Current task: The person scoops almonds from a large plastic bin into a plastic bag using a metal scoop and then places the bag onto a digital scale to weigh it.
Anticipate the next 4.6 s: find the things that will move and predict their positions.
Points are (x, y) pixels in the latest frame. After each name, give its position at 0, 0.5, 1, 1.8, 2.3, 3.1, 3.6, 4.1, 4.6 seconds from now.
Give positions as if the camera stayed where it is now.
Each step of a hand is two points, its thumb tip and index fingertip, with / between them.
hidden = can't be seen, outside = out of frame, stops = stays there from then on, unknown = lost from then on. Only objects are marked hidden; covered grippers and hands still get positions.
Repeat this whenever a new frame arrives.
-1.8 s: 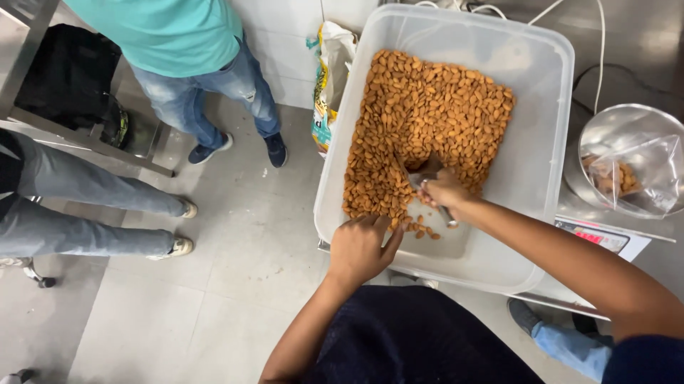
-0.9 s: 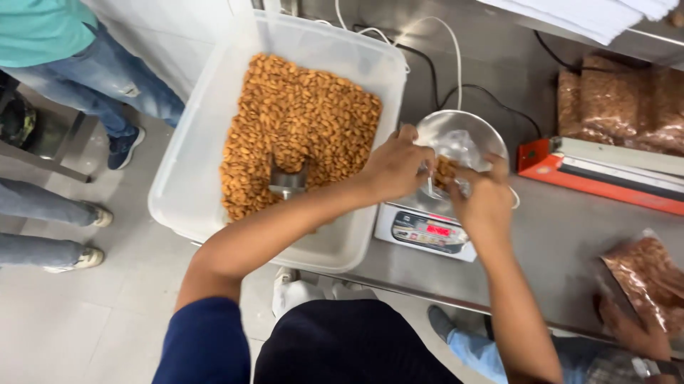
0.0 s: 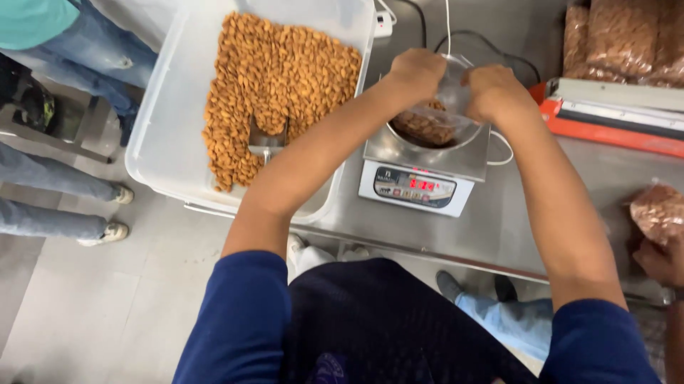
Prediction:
metal scoop: (268, 134) (268, 134) (268, 134) (265, 148) (303, 115) (267, 120) (266, 119) (285, 137) (374, 241)
clear plastic bag of almonds: (438, 112) (437, 127) stops
left hand: (428, 87)/(432, 79) (255, 123)/(196, 75) (164, 187)/(170, 195) (229, 239)/(220, 223) (229, 239)/(223, 227) (229, 243)/(223, 231) (210, 242)/(207, 231) (179, 126)/(177, 115) (251, 117)/(249, 117)
right hand: (480, 115)/(467, 82) (476, 230)/(488, 232) (398, 330)/(392, 308) (271, 148)/(274, 181) (308, 126)/(340, 135) (274, 131)/(304, 138) (280, 144)/(296, 146) (297, 182)/(307, 177) (384, 293)/(377, 291)

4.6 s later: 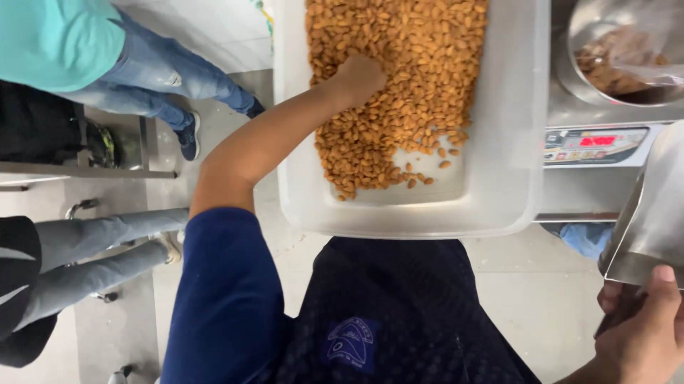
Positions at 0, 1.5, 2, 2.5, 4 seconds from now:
metal scoop: (654, 213) outside (671, 121) (518, 143) (460, 54)
right hand: (662, 271)/(639, 269) outside outside (537, 137)/(558, 114) (473, 89)/(478, 87)

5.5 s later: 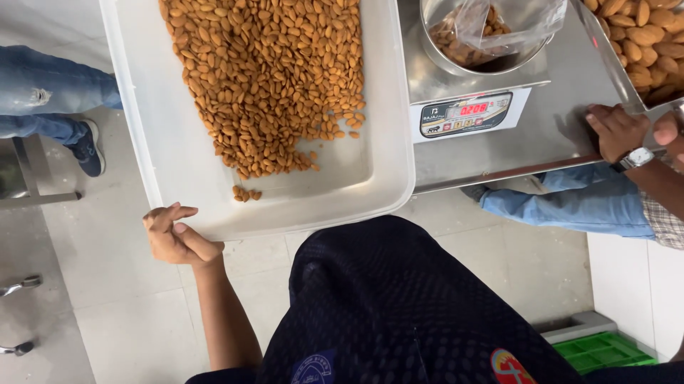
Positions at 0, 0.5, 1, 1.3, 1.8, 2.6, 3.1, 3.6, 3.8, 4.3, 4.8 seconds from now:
metal scoop: (644, 51) (636, 54) (630, 47) (626, 41) (626, 38) outside outside outside outside (311, 84) (263, 89)
clear plastic bag of almonds: (492, 30) (492, 30) (492, 30) (492, 30) (492, 30) (492, 30) (467, 29) (483, 32) (490, 34) stops
left hand: (180, 221)/(177, 205) (179, 222)/(178, 206) (177, 223)/(179, 208) (177, 224)/(180, 209) (180, 226)/(181, 211) (436, 45)/(403, 59) (460, 8)/outside unknown
right hand: (595, 120)/(589, 117) (589, 130)/(585, 123) (588, 120)/(593, 100) (618, 107)/(594, 95) (590, 120)/(586, 116) (571, 21)/outside (567, 27)/outside (586, 42)/outside (637, 57)/(624, 52) (350, 85)/(353, 111) (270, 93)/(283, 111)

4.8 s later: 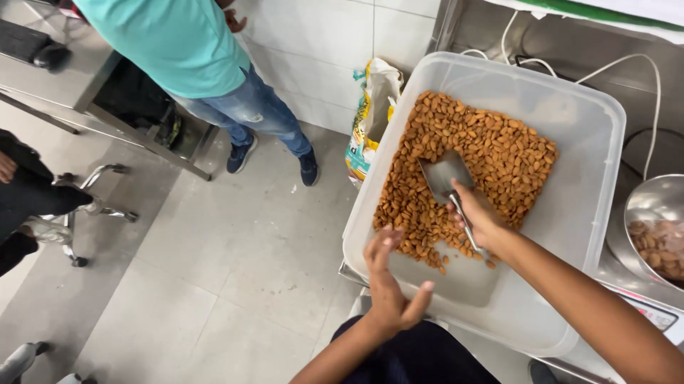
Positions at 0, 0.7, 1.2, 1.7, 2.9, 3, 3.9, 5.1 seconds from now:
metal scoop: (448, 178) (433, 155) (479, 165) (553, 177) outside outside outside outside
left hand: (423, 280)/(381, 236) (459, 288)/(448, 253) (451, 263)/(439, 203) (461, 230)/(437, 202) (491, 291)/(481, 261) (492, 290)/(479, 261) (487, 282)/(471, 256) (488, 285)/(473, 258)
right hand: (453, 184)/(452, 201) (435, 162)/(440, 169) (479, 194)/(481, 197) (550, 225)/(567, 218) outside outside outside outside

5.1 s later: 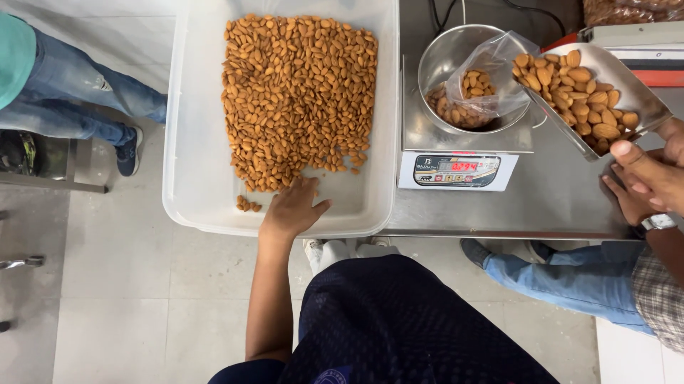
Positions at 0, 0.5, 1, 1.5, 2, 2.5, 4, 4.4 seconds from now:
metal scoop: (591, 100) (584, 107) (579, 111) (582, 97) (580, 95) (577, 91) hidden (581, 100)
left hand: (330, 203)/(316, 183) (331, 206)/(316, 188) (332, 200)/(317, 186) (281, 162)/(304, 197) (269, 165)/(291, 156) (270, 159)/(284, 149) (302, 185)/(265, 150) (305, 173)/(268, 146)

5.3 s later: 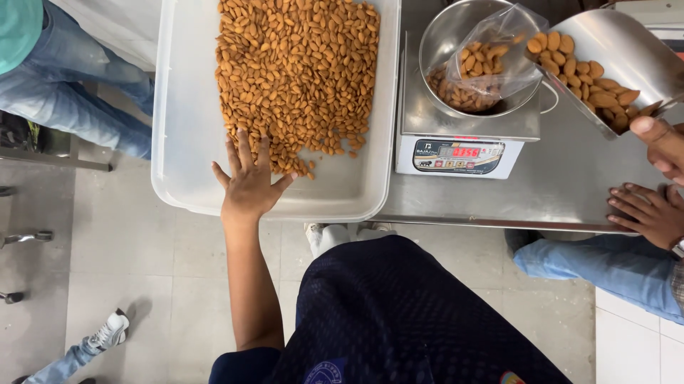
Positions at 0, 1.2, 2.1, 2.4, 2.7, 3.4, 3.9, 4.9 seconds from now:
metal scoop: (604, 73) (613, 76) (627, 44) (678, 34) outside (652, 6) (629, 95) (311, 80)
clear plastic bag of almonds: (483, 62) (483, 62) (483, 62) (483, 62) (515, 52) (502, 59) (497, 70) (497, 70)
left hand: (300, 174)/(262, 137) (299, 179)/(269, 149) (306, 187)/(283, 155) (391, 134)/(371, 125) (501, 49)/(470, 41) (475, 44)/(467, 32) (282, 124)/(267, 132) (265, 178)/(254, 197)
right hand: (661, 189)/(621, 189) (663, 190)/(619, 190) (657, 188)/(629, 184) (608, 79)/(662, 90) (568, 62)/(658, 30) (568, 65)/(662, 26) (672, 156)/(609, 175) (320, 96)/(320, 107)

